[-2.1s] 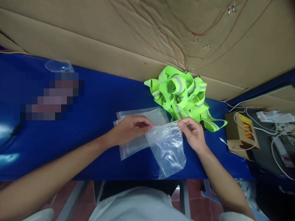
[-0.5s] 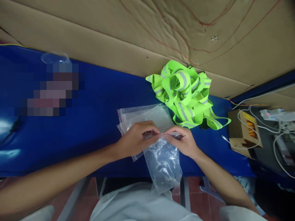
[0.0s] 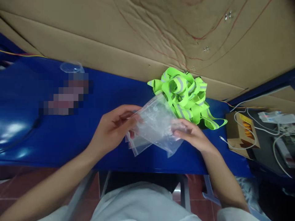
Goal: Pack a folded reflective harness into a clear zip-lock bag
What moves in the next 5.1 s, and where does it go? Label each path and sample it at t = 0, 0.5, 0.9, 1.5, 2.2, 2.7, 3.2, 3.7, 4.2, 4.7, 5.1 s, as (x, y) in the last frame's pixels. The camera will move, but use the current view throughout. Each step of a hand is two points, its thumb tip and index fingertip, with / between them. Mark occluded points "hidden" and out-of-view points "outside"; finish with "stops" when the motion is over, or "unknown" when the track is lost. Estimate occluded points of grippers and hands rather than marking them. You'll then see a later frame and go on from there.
clear zip-lock bag: (158, 125) (136, 125) (123, 123) (154, 122) (161, 144) (153, 138) (151, 130) (163, 127) (154, 123) (148, 122) (147, 123)
stack of clear zip-lock bags: (142, 141) (142, 141) (142, 141) (142, 141) (142, 141) (142, 141) (142, 141) (142, 141) (143, 125) (147, 126) (146, 126)
left hand: (141, 120)/(141, 114) (116, 147)/(108, 141) (111, 147)/(103, 146) (115, 143)/(108, 138) (153, 115)/(148, 114) (144, 107)/(143, 103) (128, 119)/(130, 112) (136, 126)/(135, 114) (142, 129)/(138, 113) (149, 123)/(148, 110) (148, 123)/(147, 110)
right hand: (173, 133)/(171, 122) (167, 131)/(163, 118) (176, 123)/(171, 121) (180, 123)/(180, 126) (178, 126)/(183, 129) (175, 120)/(177, 122) (175, 131)/(178, 134) (173, 141)/(188, 131) (143, 144)/(142, 128) (149, 118)/(149, 106) (150, 118)/(149, 107)

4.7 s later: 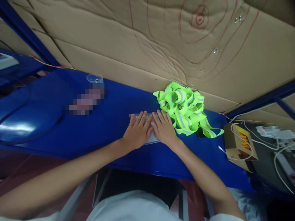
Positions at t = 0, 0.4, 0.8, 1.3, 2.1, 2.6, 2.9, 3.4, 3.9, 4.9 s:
clear zip-lock bag: (150, 127) (149, 128) (147, 126) (135, 116) (133, 106) stops
stack of clear zip-lock bags: (150, 129) (149, 129) (147, 128) (135, 118) (133, 108) stops
neon green reflective harness: hidden hidden hidden (178, 99) (178, 99) (161, 122) (164, 129) (159, 129) (156, 129) (159, 133)
left hand: (152, 128)/(152, 116) (151, 128)/(151, 116) (146, 125)/(149, 115) (138, 130)/(144, 122) (157, 128)/(163, 125) (158, 117)/(155, 111) (159, 127)/(159, 122) (158, 124)/(156, 112) (155, 124)/(150, 112) (133, 121)/(138, 123)
right hand: (152, 123)/(153, 113) (153, 123)/(153, 114) (149, 122)/(151, 113) (150, 114)/(147, 106) (198, 108)/(200, 101) (173, 139)/(161, 130) (180, 132)/(181, 122) (163, 148)/(157, 143) (164, 155)/(171, 136) (187, 135)/(192, 125)

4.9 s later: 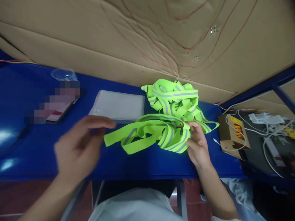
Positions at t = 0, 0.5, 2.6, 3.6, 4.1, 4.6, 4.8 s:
neon green reflective harness: (152, 133) (159, 136) (172, 141) (194, 98) (227, 49) (233, 80) (220, 87)
left hand: (114, 130)/(121, 131) (153, 147)/(145, 129) (155, 169)/(173, 157) (180, 124)/(183, 83) (122, 40)/(117, 40) (178, 140)/(193, 114) (174, 130)/(185, 102)
right hand: (182, 136)/(187, 124) (197, 142)/(207, 142) (185, 148)/(174, 141) (278, 58)/(291, 36) outside outside/(284, 48) outside

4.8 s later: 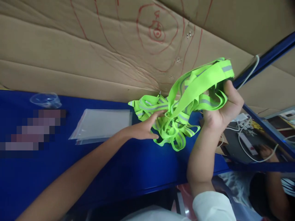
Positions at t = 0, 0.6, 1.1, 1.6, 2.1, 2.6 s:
neon green reflective harness: (191, 98) (191, 106) (164, 83) (166, 100) (155, 106) (139, 136)
left hand: (162, 138)/(168, 112) (163, 123)/(164, 118) (105, 77)/(101, 71) (115, 93)/(102, 89) (110, 101)/(116, 87) (151, 120)/(155, 106)
right hand: (228, 81)/(229, 75) (243, 87)/(266, 80) (218, 87)/(222, 87) (220, 87)/(218, 87) (193, 94)/(199, 85) (158, 113)/(145, 85)

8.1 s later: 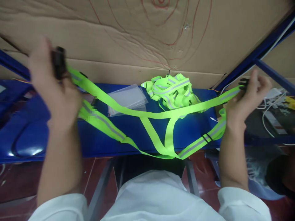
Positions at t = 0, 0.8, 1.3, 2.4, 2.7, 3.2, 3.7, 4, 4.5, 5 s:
neon green reflective harness: (159, 126) (157, 129) (153, 129) (140, 105) (133, 103) (128, 93) (118, 83) (127, 86) (130, 91) (133, 100)
left hand: (68, 69)/(42, 39) (157, 111)/(155, 93) (157, 110)/(156, 94) (127, 27)/(139, 44) (104, 11)/(121, 12) outside outside (130, 32)/(138, 28) (134, 40)/(138, 17) (149, 53)/(154, 59)
right hand: (244, 92)/(257, 70) (171, 106)/(167, 88) (161, 110)/(160, 90) (156, 65)/(152, 63) (150, 61)/(156, 80) (145, 84)/(144, 78) (149, 73)/(147, 65) (132, 63)/(136, 45) (147, 67)/(143, 59) (156, 51)/(151, 52)

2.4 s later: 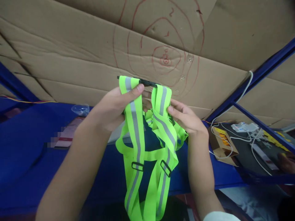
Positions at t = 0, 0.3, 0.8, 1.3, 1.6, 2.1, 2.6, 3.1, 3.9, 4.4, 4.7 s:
neon green reflective harness: (147, 141) (140, 140) (133, 127) (129, 120) (138, 125) (140, 129) (140, 136) (141, 137) (152, 141) (152, 137) (149, 138)
left hand: (148, 85)/(152, 93) (134, 75)/(144, 75) (99, 57)/(106, 62) (126, 68)/(129, 67) (151, 90)/(156, 87) (152, 94)/(156, 80) (161, 101)/(163, 104) (163, 118)/(169, 106) (176, 126)/(177, 120) (171, 104)/(172, 104) (165, 109)/(164, 106)
right hand: (165, 109)/(158, 103) (161, 106)/(162, 118) (150, 118)/(148, 112) (156, 112)/(153, 103) (148, 109)/(150, 93) (160, 113)/(153, 102) (165, 99)/(159, 97) (158, 113)/(162, 87) (183, 100)/(179, 101) (167, 101)/(162, 104) (173, 98)/(170, 101)

